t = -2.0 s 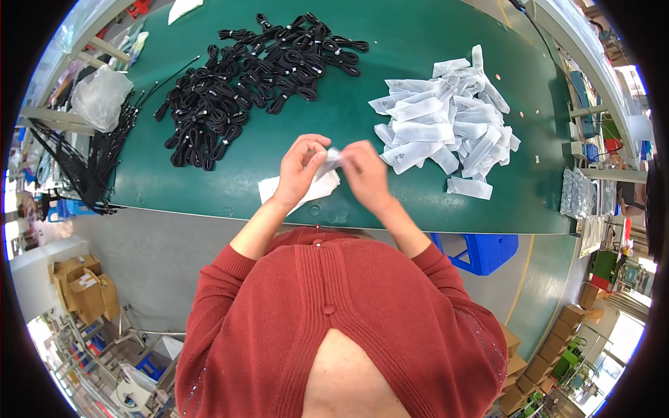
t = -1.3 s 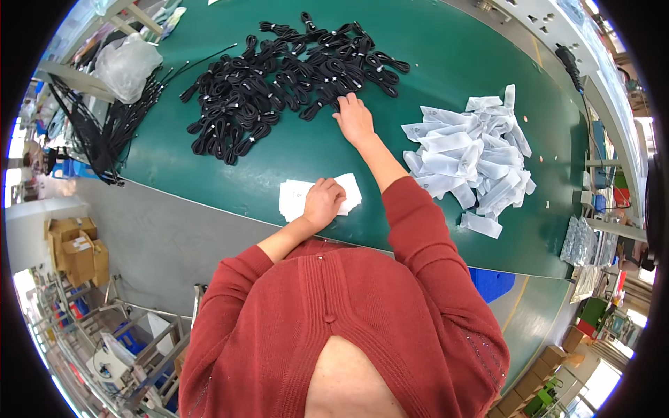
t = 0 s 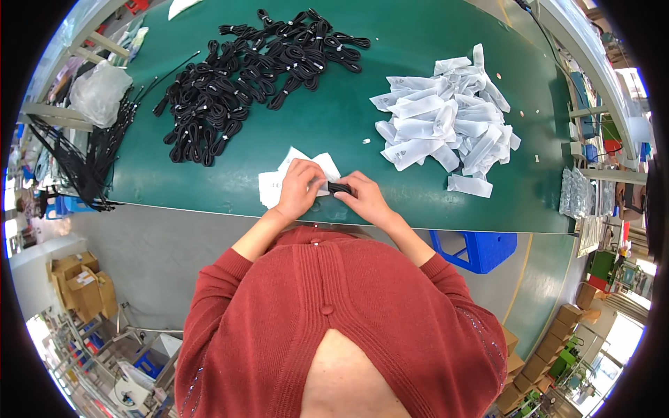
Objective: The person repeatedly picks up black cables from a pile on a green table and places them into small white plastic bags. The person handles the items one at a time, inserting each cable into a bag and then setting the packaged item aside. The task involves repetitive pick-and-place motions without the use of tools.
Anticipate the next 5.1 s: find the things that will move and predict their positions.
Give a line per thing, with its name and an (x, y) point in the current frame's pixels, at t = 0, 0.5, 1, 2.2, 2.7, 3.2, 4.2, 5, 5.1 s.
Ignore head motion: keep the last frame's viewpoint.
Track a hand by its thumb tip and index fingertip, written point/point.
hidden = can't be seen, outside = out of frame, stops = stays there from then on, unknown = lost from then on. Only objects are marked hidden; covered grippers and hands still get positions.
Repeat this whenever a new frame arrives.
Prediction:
small white plastic bag: (301, 167) (346, 140) hidden hidden hidden hidden hidden hidden hidden
small white plastic bag: hidden hidden hidden (295, 185) (294, 184) (290, 172) (436, 121) hidden hidden
coiled black cable: hidden hidden hidden (343, 104) (343, 104) (343, 104) (343, 104) (351, 149) (349, 161)
left hand: (321, 181)/(320, 178) (332, 140)/(332, 135) (323, 184)/(321, 178) (314, 175)/(311, 174) (315, 178)/(312, 176) (316, 183)/(314, 181) (320, 176)/(319, 166) (315, 185)/(314, 183) (315, 183)/(313, 180)
right hand: (338, 195)/(338, 185) (357, 141)/(364, 133) (312, 90)/(309, 72) (359, 199)/(354, 185) (356, 208)/(345, 194) (350, 196)/(348, 184) (447, 123)/(452, 115) (349, 155)/(350, 152) (348, 167)/(351, 160)

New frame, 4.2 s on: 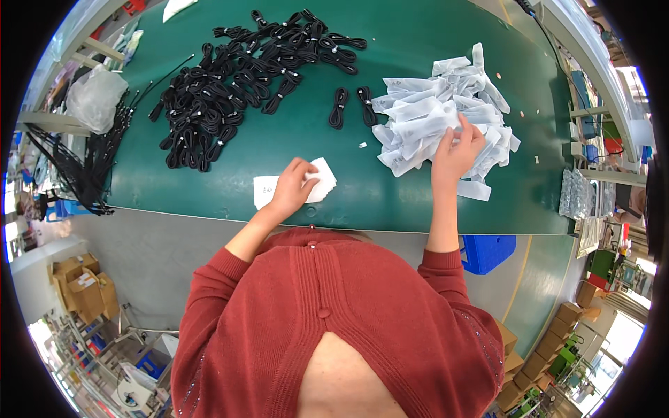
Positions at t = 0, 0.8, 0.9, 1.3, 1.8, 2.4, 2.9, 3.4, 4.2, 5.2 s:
coiled black cable: (339, 108) (347, 152) (345, 166) (335, 192) (325, 178) hidden hidden hidden hidden hidden
small white plastic bag: hidden hidden hidden (286, 188) (301, 169) (347, 121) stops
coiled black cable: (367, 106) (367, 106) (367, 106) (367, 106) (367, 106) (367, 106) (374, 91) (333, 177) (327, 194) hidden
left hand: (316, 181)/(315, 171) (312, 189)/(310, 187) (311, 187)/(309, 185) (308, 184)/(305, 182) (312, 174)/(309, 173) (339, 151)/(343, 143) (316, 194)/(315, 185) (308, 185)/(307, 183) (309, 185)/(307, 181) (308, 190)/(305, 170)
right hand: (445, 127)/(451, 120) (345, 159)/(347, 156) (344, 172)/(347, 165) (340, 196)/(339, 186) (332, 183)/(331, 170) (378, 97)/(383, 91) (367, 96)/(377, 88) (335, 186)/(338, 174) (323, 198)/(326, 187) (338, 124)/(345, 102)

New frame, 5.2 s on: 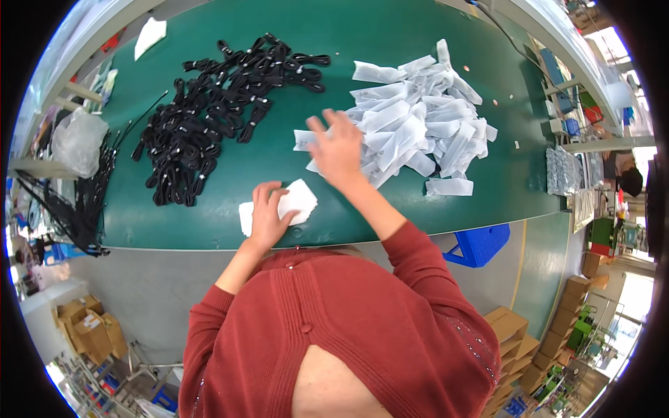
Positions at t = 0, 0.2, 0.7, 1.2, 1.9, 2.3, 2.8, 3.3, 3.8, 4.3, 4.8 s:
small white plastic bag: (316, 141) (326, 139) (398, 116) hidden hidden hidden hidden hidden hidden hidden hidden
coiled black cable: hidden hidden hidden hidden hidden (310, 142) (334, 179) (328, 192) (315, 206) (311, 200) hidden
small white plastic bag: hidden hidden hidden hidden hidden hidden hidden (266, 210) (268, 211) (272, 194) (342, 165)
left hand: (292, 211)/(286, 193) (294, 222)/(292, 194) (295, 222)/(293, 197) (298, 222)/(296, 197) (276, 188)/(278, 165) (356, 340)/(392, 372) (283, 203)/(282, 195) (293, 201)/(291, 199) (289, 199)/(287, 198) (292, 198)/(290, 197) (297, 182)/(294, 175)
right hand: (312, 144)/(315, 121) (315, 149)/(314, 128) (394, 125)/(394, 111) (300, 81)/(310, 57) (283, 131)/(277, 118) (310, 147)/(311, 134) (335, 187)/(338, 170) (330, 200)/(331, 185) (321, 212)/(316, 198) (310, 206)/(309, 187) (365, 147)/(367, 144)

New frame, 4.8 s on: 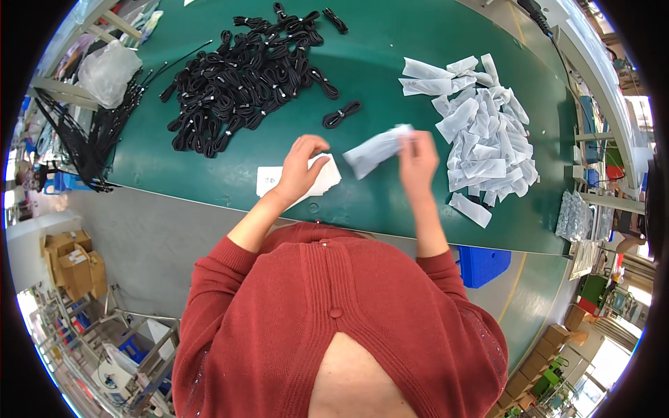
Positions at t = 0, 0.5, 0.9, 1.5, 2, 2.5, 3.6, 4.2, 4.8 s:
small white plastic bag: (375, 152) (435, 138) stops
coiled black cable: (341, 114) (340, 116) (339, 153) (341, 193) (331, 197) hidden hidden hidden hidden
small white plastic bag: hidden hidden (287, 183) (295, 179) (291, 174) (328, 166) (420, 132) stops
coiled black cable: (324, 84) (324, 84) (324, 84) (324, 84) (324, 84) (324, 84) (340, 124) (339, 187) (341, 155)
small white plastic bag: hidden hidden hidden hidden hidden hidden hidden (294, 181) (335, 159)
left hand: (327, 158)/(325, 150) (317, 182)/(315, 179) (314, 176)/(311, 173) (317, 183)/(319, 181) (309, 182)/(309, 180) (318, 164)/(317, 162) (317, 176)/(316, 175) (314, 174)/(312, 172) (327, 162)/(326, 161)
right hand: (402, 139)/(404, 137) (352, 119)/(343, 104) (348, 160)/(346, 153) (343, 185)/(337, 200) (334, 190)/(329, 197) (332, 173)/(335, 158) (340, 134)/(345, 123) (344, 194)/(342, 182) (339, 173)/(350, 149)

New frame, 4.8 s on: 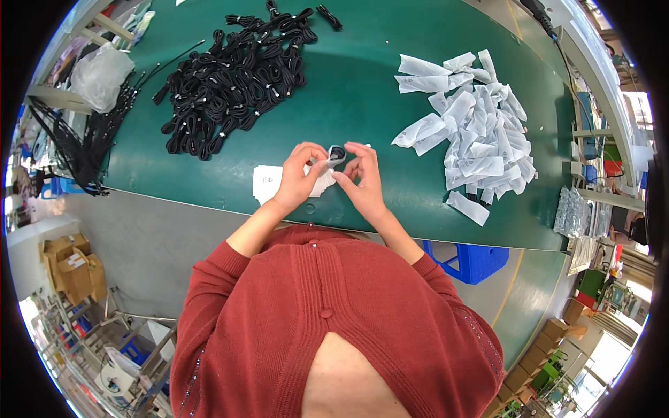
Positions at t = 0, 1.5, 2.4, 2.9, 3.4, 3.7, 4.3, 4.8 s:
small white plastic bag: (330, 159) (448, 145) (448, 145) hidden hidden hidden hidden hidden
coiled black cable: hidden (342, 154) (329, 164) hidden hidden hidden hidden hidden
small white plastic bag: hidden (283, 184) (317, 168) (420, 144) (443, 162) stops
coiled black cable: hidden (312, 97) (312, 97) (312, 97) (323, 102) (342, 140) (332, 183) (335, 192)
small white plastic bag: hidden hidden hidden hidden hidden hidden (285, 183) (297, 174)
left hand: (323, 162)/(322, 161) (311, 178)/(308, 176) (318, 167)/(317, 165) (315, 177)/(313, 166) (315, 181)/(311, 179) (312, 179)/(310, 178) (309, 174)/(307, 173) (320, 184)/(320, 181)
right hand: (335, 173)/(345, 149) (344, 164)/(348, 150) (326, 183)/(334, 161) (431, 129)/(438, 122) (314, 119)/(318, 109) (343, 144)/(345, 132) (334, 182)/(334, 183) (338, 178)/(337, 178)

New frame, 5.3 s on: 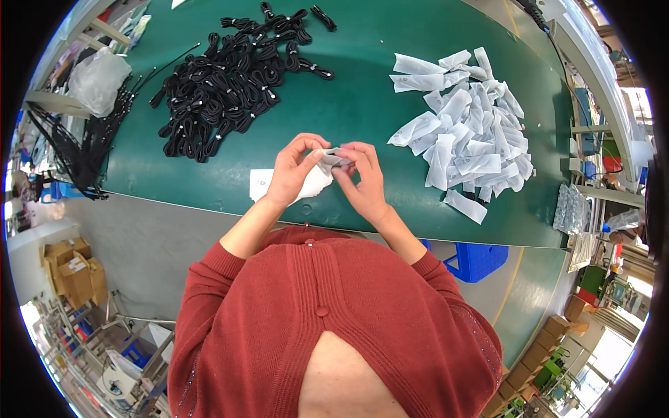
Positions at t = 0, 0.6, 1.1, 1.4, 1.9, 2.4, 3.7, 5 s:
small white plastic bag: (332, 159) (422, 137) stops
coiled black cable: (317, 69) (317, 69) (334, 121) (331, 181) (330, 195) hidden hidden hidden
small white plastic bag: hidden hidden hidden (281, 185) (290, 176) (330, 165) (430, 156) (430, 156)
coiled black cable: hidden hidden hidden hidden hidden hidden (338, 126) (329, 191)
left hand: (320, 153)/(321, 154) (311, 188)/(311, 182) (306, 179)/(304, 179) (303, 177)/(301, 176) (312, 188)/(312, 186) (318, 166)/(318, 165) (308, 182)/(304, 180) (304, 181)/(302, 178)
right hand: (339, 167)/(343, 159) (335, 89)/(332, 67) (341, 131)/(341, 121) (341, 191)/(337, 178) (335, 189)/(329, 187) (331, 179)/(336, 157) (337, 141)/(335, 130) (325, 199)/(325, 187)

